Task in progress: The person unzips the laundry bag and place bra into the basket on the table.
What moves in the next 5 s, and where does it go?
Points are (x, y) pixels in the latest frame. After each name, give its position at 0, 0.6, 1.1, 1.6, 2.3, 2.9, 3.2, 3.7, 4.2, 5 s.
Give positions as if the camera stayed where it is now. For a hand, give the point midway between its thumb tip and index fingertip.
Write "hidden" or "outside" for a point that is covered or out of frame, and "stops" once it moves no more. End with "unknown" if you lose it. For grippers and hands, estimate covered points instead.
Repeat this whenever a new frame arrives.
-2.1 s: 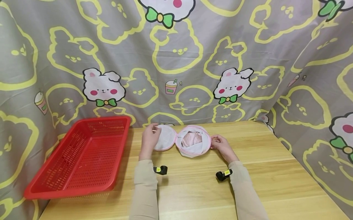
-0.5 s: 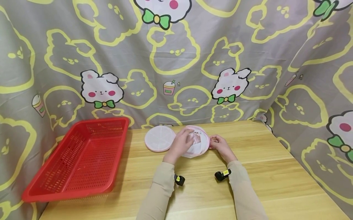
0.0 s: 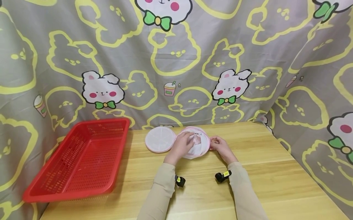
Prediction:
pink satin bra: (196, 139) (195, 140) (196, 140) (196, 141) (195, 141) (193, 140) (192, 139) (190, 138) (188, 136) (186, 133)
left hand: (194, 138) (195, 139) (195, 140) (196, 141) (195, 140) (191, 140) (190, 141) (188, 138) (187, 136) (185, 133)

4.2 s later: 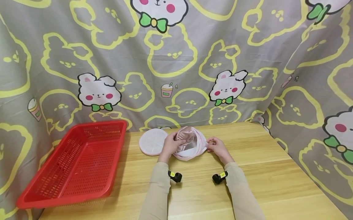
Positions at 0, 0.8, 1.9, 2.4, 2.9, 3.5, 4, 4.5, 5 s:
pink satin bra: (185, 137) (183, 134) (181, 131) (178, 130) (177, 129) (173, 127) (172, 125) (169, 124) (168, 122)
left hand: (184, 137) (182, 134) (180, 132) (177, 130) (175, 129) (172, 127) (171, 126) (168, 125) (168, 123)

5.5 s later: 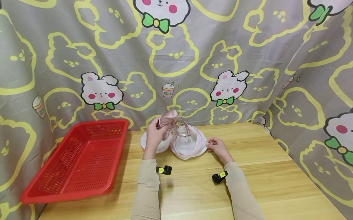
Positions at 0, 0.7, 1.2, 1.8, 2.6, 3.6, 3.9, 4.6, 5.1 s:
pink satin bra: (168, 120) (166, 117) (162, 115) (157, 115) (151, 112) (144, 110) (141, 109) (131, 107) (120, 106)
left hand: (168, 121) (164, 117) (161, 116) (156, 115) (150, 112) (142, 110) (140, 110) (128, 108) (117, 107)

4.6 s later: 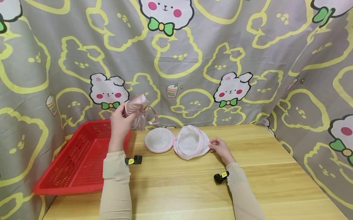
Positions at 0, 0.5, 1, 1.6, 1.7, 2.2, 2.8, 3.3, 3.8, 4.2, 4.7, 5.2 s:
pink satin bra: (136, 106) (126, 105) (115, 108) (105, 113) (103, 113) (97, 116) (98, 119) (100, 124) (102, 128) (104, 131) (108, 135) (110, 140)
left hand: (134, 107) (123, 106) (112, 109) (100, 113) (98, 114) (93, 116) (95, 119) (96, 124) (99, 127) (101, 130) (104, 136) (106, 141)

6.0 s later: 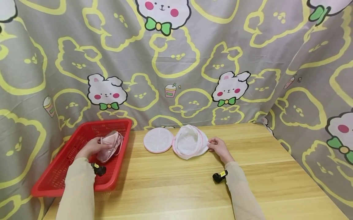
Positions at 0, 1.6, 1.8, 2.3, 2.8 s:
left hand: (107, 145) (99, 127) (100, 124) (105, 118) unknown

